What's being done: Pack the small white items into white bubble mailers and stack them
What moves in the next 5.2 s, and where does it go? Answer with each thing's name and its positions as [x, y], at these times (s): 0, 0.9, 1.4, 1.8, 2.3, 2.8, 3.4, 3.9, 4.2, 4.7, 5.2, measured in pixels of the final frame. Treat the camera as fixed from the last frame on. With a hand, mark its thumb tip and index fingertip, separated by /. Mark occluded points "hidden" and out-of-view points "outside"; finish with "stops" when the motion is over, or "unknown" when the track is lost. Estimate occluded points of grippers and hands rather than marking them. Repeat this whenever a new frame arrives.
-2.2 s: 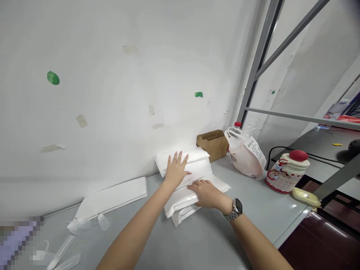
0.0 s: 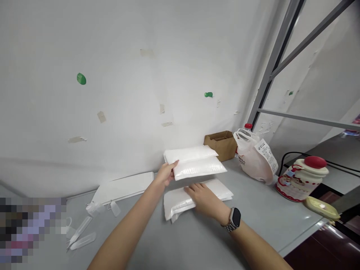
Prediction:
white bubble mailer: [196, 197] [197, 184] stops
white bubble mailer: [124, 187] [124, 187] [124, 187] [124, 187] [117, 187] [109, 171] outside outside outside outside outside
small white plastic item: [115, 208] [115, 208] [115, 208] [115, 208] [115, 208] [115, 208] [112, 206] [108, 190] [105, 207] [102, 214] hidden
left hand: [179, 160]/[178, 162] [183, 167]/[183, 157] [180, 176]/[178, 165] unknown
right hand: [197, 198]/[186, 191] [195, 186]/[204, 192] [194, 176]/[192, 177] [164, 202]/[156, 200] [134, 187]/[134, 186] [134, 179]/[136, 179] [113, 210]/[114, 206] [102, 196]/[109, 174] [104, 209]/[103, 199] [101, 216]/[104, 209] [100, 221]/[108, 214]

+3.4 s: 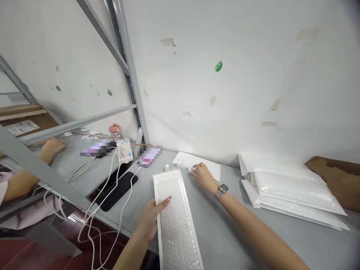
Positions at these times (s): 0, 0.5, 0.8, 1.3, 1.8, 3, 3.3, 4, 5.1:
white bubble mailer: [177, 221] [194, 213] [197, 216] [196, 214] [198, 211] [191, 215] [193, 213] [192, 217] [194, 217]
small white plastic item: [192, 170] [209, 158] [200, 169] [197, 172] hidden hidden hidden hidden hidden
small white plastic item: hidden hidden hidden hidden [183, 165] [187, 158] [196, 167] [186, 172] [196, 170]
left hand: [173, 197]/[172, 197] [198, 194]/[194, 192] [200, 195]/[197, 193] [199, 194]/[196, 193] [198, 193]/[195, 193] [191, 189]/[190, 192] [189, 188]/[189, 189] [184, 184]/[185, 194] [187, 186]/[188, 197]
right hand: [192, 173]/[192, 170] [207, 161]/[209, 147] [200, 169]/[198, 162] [197, 173]/[197, 170] [195, 176]/[198, 174] [189, 154]/[188, 157] [195, 158]/[196, 164] [181, 173]/[197, 178] [196, 167]/[195, 166]

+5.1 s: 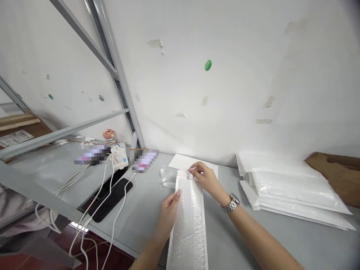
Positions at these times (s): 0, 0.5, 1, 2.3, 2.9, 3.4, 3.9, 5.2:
white bubble mailer: [188, 225] [184, 226] [205, 228] [285, 165] stops
white bubble mailer: [194, 165] [194, 165] [194, 165] [194, 164] [195, 153] [184, 214] [191, 224] [152, 192]
small white plastic item: hidden hidden [165, 173] [165, 173] [165, 173] hidden hidden [187, 180]
left hand: [181, 191]/[184, 202] [181, 192]/[182, 203] [187, 200]/[191, 198] [189, 198]/[194, 199] [189, 199]/[194, 200] [172, 190]/[173, 188] [187, 208]/[190, 205] [137, 196]/[138, 189]
right hand: [190, 170]/[190, 170] [182, 183]/[192, 193] unknown

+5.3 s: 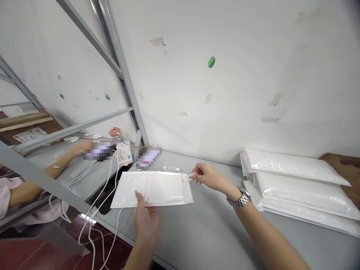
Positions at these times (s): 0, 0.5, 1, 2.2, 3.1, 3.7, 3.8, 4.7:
white bubble mailer: [153, 189] [149, 188] [151, 187] [162, 187] [163, 209] [152, 212] [151, 213] [155, 212]
small white plastic item: hidden hidden hidden hidden [167, 170] [167, 172] [172, 167] [174, 175]
left hand: [140, 191]/[140, 185] [135, 192]/[136, 187] [137, 192]/[137, 186] [165, 193]/[166, 187] [171, 215]/[165, 189] [159, 217]/[154, 196] [159, 213]/[153, 194] [165, 202]/[159, 186]
right hand: [192, 176]/[193, 177] [190, 176]/[188, 177] [193, 171]/[193, 173] [189, 163]/[190, 172] [177, 183]/[182, 191] [166, 166]/[166, 169] [174, 159]/[174, 162] [170, 172]/[175, 182]

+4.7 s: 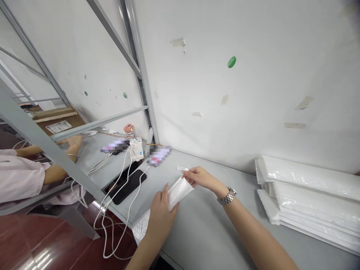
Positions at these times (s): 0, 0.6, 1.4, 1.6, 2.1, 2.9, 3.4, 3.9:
white bubble mailer: [164, 208] [162, 207] [173, 209] [179, 209] [182, 214] [207, 169] [197, 156] [210, 165]
small white plastic item: [184, 175] hidden hidden hidden hidden [248, 213] [245, 208] [249, 207]
left hand: [174, 200]/[168, 184] [170, 205]/[164, 187] [183, 207]/[179, 187] [188, 208]/[185, 188] [188, 218]/[189, 189] [224, 190]/[244, 192] [206, 167]/[230, 164] [220, 177]/[224, 171]
right hand: [182, 171]/[185, 182] [183, 168]/[183, 164] [200, 185]/[195, 184] [205, 186]/[204, 186] [237, 197]/[229, 197] [248, 208]/[241, 207] [243, 211]/[243, 201] [252, 206]/[252, 218]

